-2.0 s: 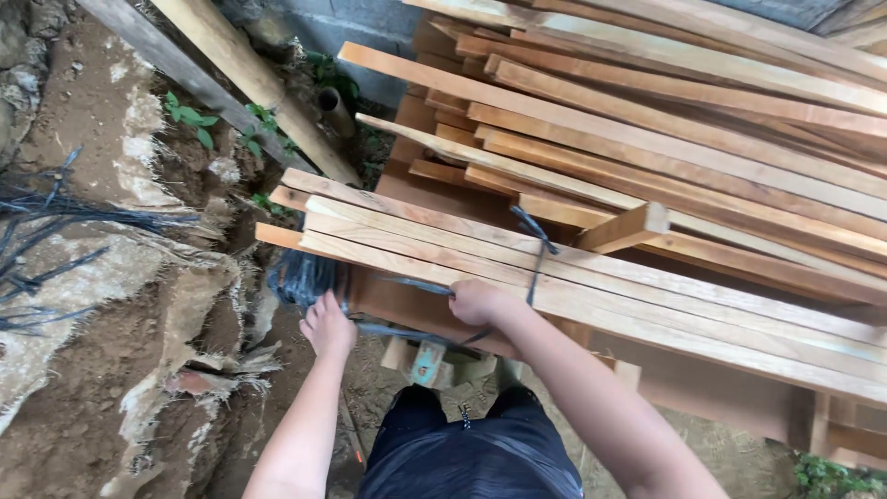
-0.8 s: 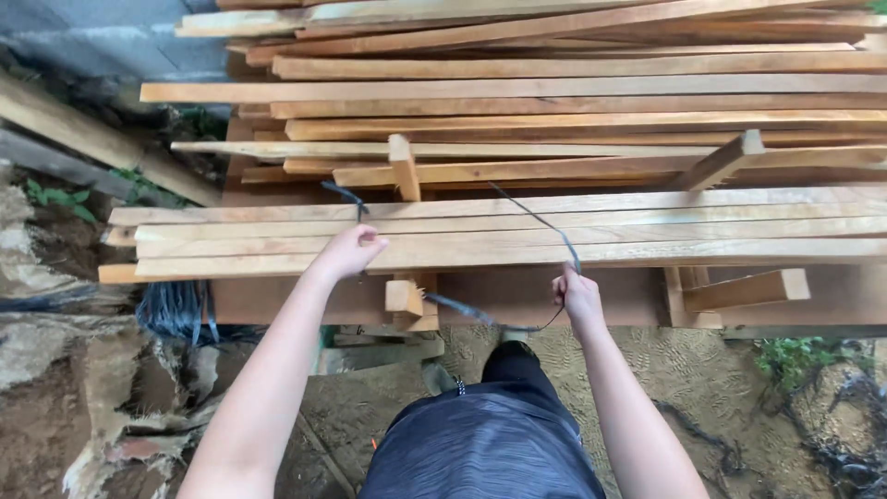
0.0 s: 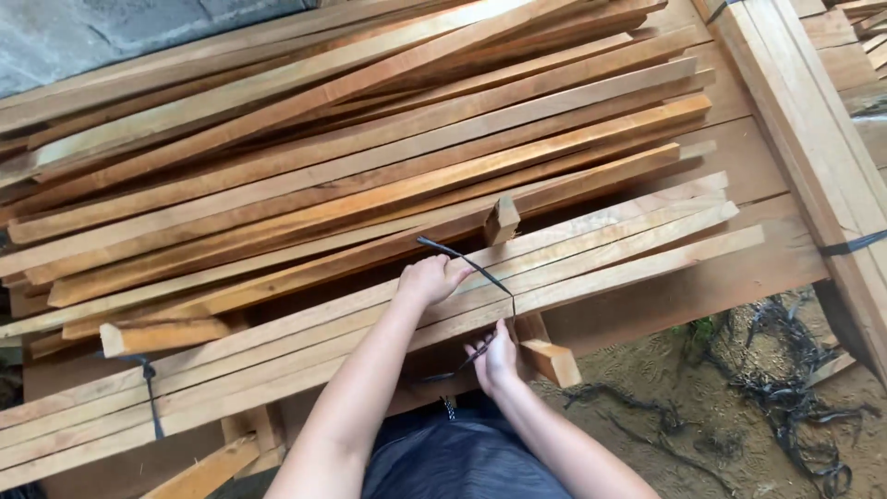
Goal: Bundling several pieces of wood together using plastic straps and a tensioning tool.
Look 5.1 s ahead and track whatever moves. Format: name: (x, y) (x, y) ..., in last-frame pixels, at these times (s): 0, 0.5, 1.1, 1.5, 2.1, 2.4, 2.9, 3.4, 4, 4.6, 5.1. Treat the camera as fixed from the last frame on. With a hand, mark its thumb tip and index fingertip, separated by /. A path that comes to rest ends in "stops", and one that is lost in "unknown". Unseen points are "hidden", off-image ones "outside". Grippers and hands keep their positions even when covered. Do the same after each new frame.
black plastic strap: (504, 322) (501, 323) (507, 325) (507, 319) (514, 315) (515, 317) (494, 351) (463, 329) (490, 385) (489, 376) (507, 395)
left hand: (465, 270)/(447, 263) (468, 279)/(454, 272) (473, 286)/(453, 267) (475, 285)/(459, 269) (476, 291)/(456, 273) (475, 293)/(455, 274) (480, 299)/(458, 268) (463, 273)/(462, 273) (436, 294)/(423, 275) (431, 276)/(425, 285) (430, 286)/(412, 291)
right hand: (507, 311)/(499, 324) (477, 337)/(483, 327) (487, 299)/(484, 325) (487, 298)/(484, 325) (491, 292)/(483, 317) (489, 292)/(481, 319) (468, 343)/(478, 349) (462, 336)/(463, 326) (503, 394)/(502, 394) (485, 374)/(482, 376) (458, 371)/(463, 376)

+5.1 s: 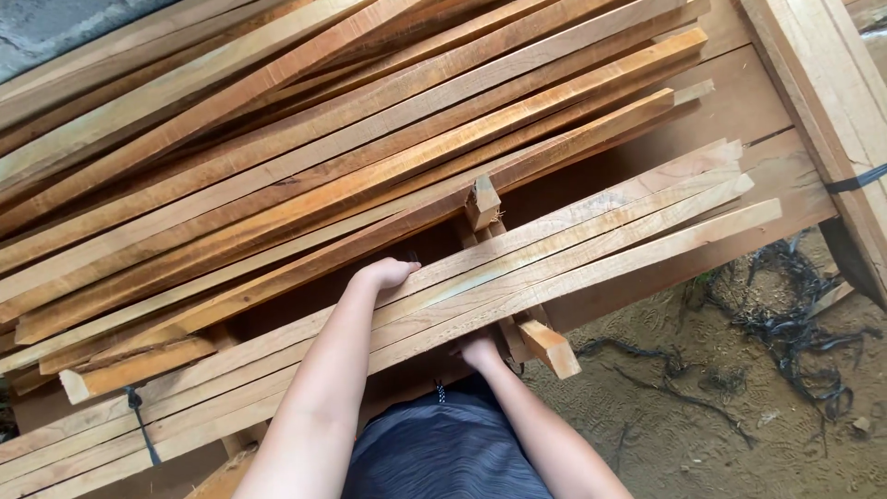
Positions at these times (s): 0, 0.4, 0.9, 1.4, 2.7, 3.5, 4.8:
black plastic strap: (513, 365) (508, 362) (457, 341) (443, 298) (406, 264) (428, 273) (413, 253)
left hand: (419, 268)/(402, 274) (429, 248)/(429, 253) (422, 242)/(424, 238) (399, 241)/(406, 241) (394, 250)/(399, 254) (417, 247)/(419, 265) (418, 241)/(418, 258)
right hand: (462, 344)/(468, 347) (464, 349)/(468, 352) (448, 350)/(458, 357) (440, 272)/(424, 269) (409, 275)/(401, 274) (424, 245)/(414, 251) (412, 262)/(408, 261)

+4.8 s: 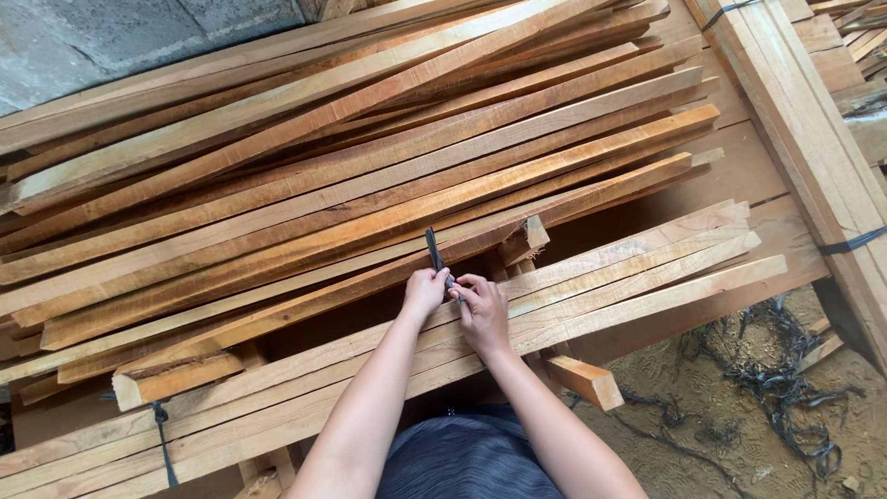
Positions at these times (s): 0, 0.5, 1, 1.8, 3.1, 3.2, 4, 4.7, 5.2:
left hand: (451, 272)/(448, 289) (444, 274)/(447, 284) (449, 274)/(458, 295) (442, 270)/(452, 281) (457, 282)/(452, 296) (460, 274)/(461, 287) (451, 273)/(459, 284) (460, 294)/(457, 296) (453, 273)/(461, 288)
right hand: (454, 293)/(449, 292) (454, 317)/(457, 321) (452, 316)/(454, 318) (452, 298)/(455, 319) (458, 304)/(455, 303) (459, 292)/(455, 294) (454, 319)/(455, 325) (453, 316)/(454, 322) (454, 312)/(453, 317)

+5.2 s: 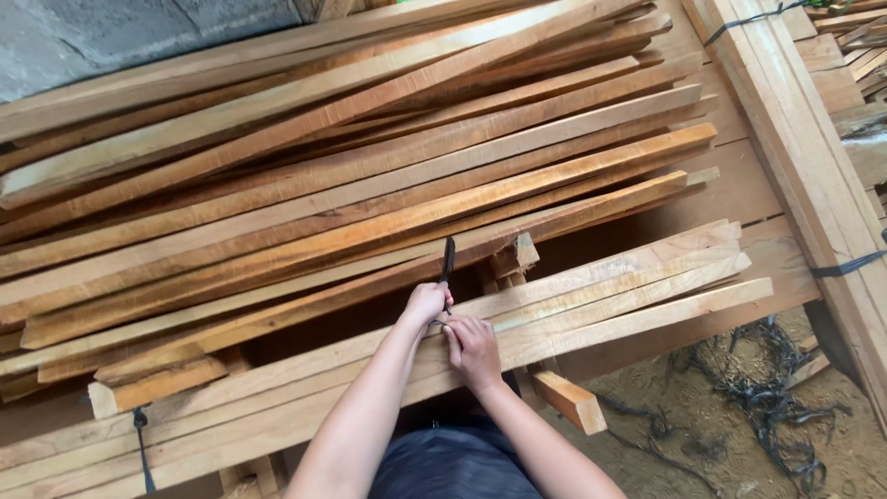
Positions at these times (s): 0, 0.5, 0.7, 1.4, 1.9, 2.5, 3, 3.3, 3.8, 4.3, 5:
black plastic strap: (446, 308) (446, 313) (445, 312) (452, 320) (450, 317) (457, 332) (453, 328) (456, 326) (457, 328) (452, 314) (455, 324)
left hand: (446, 286)/(454, 301) (445, 284)/(454, 298) (443, 284)/(452, 297) (435, 287)/(435, 298) (441, 290)/(449, 290) (447, 309)/(446, 301) (448, 312)/(448, 309) (448, 312)/(446, 310) (458, 307)/(454, 306) (446, 286)/(445, 292) (442, 286)/(443, 286)
right hand: (444, 327)/(442, 332) (441, 333)/(443, 340) (442, 334)/(442, 341) (446, 297)/(448, 296) (440, 309)/(438, 313) (447, 302)/(442, 306) (452, 315)/(446, 312) (454, 316)/(454, 322) (451, 319)/(460, 315) (451, 334)/(462, 345) (451, 328)/(459, 339)

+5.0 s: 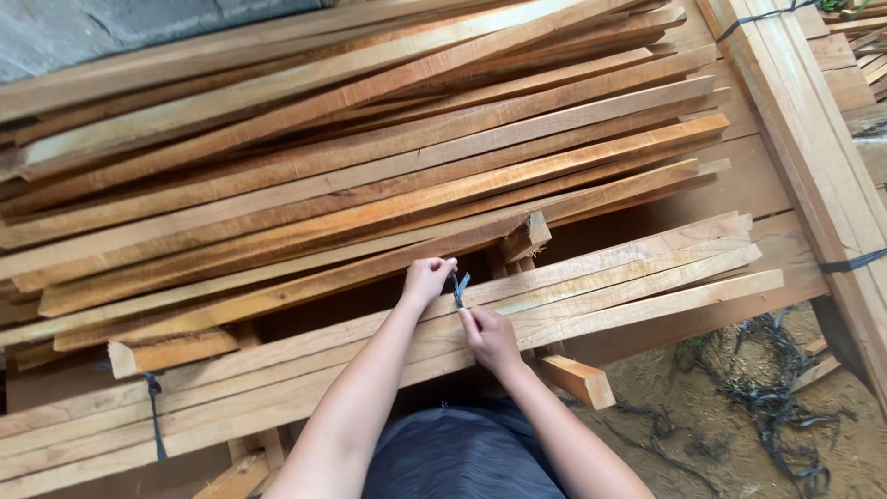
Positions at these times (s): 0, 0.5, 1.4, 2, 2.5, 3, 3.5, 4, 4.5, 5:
black plastic strap: (459, 297) (458, 304) (466, 310) (464, 308) (464, 310) (463, 302) (463, 307) (510, 387) stops
left hand: (447, 260)/(447, 261) (447, 282)/(448, 283) (453, 285)/(455, 281) (371, 321)/(367, 320) (375, 328)/(356, 307) (374, 323)/(358, 306) (373, 324)/(359, 311) (326, 420)/(343, 426) (306, 418)/(319, 409) (318, 411)/(326, 404)
right hand: (456, 299)/(464, 310) (448, 275)/(452, 281) (444, 243)/(440, 251) (450, 306)/(462, 291) (447, 301)/(457, 286) (447, 296)/(463, 287) (449, 294)/(462, 263) (351, 355)/(381, 321) (332, 357)/(363, 324) (339, 350)/(370, 318)

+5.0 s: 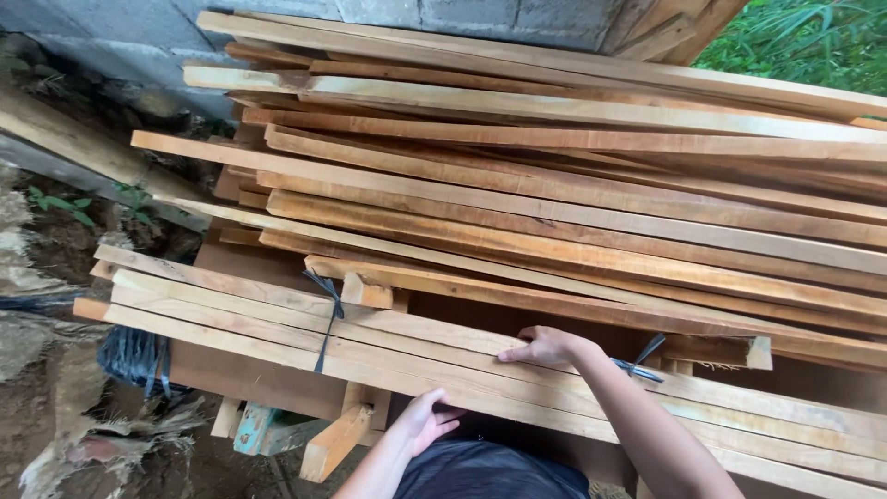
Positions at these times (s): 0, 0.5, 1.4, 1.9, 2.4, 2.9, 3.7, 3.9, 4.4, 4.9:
bundle of pale wooden slats: (506, 377) (519, 387) (514, 429) (517, 425) (519, 421) (531, 431) (538, 449) (530, 444) (503, 422) (507, 427)
left hand: (445, 400)/(450, 398) (446, 411)/(454, 408) (479, 470)/(486, 390) (455, 441)/(468, 392) (628, 399)/(601, 387) (724, 440)/(663, 420) (622, 453)/(637, 447) (507, 446)/(520, 469) (348, 400)/(385, 396) (380, 384)/(407, 379)
right hand: (501, 359)/(520, 341) (510, 389)/(542, 348) (525, 459)/(538, 406) (528, 465)/(540, 408) outside/(631, 491) (744, 472)/(670, 450) outside outside/(575, 489) (391, 395)/(423, 371) (398, 405)/(424, 379)

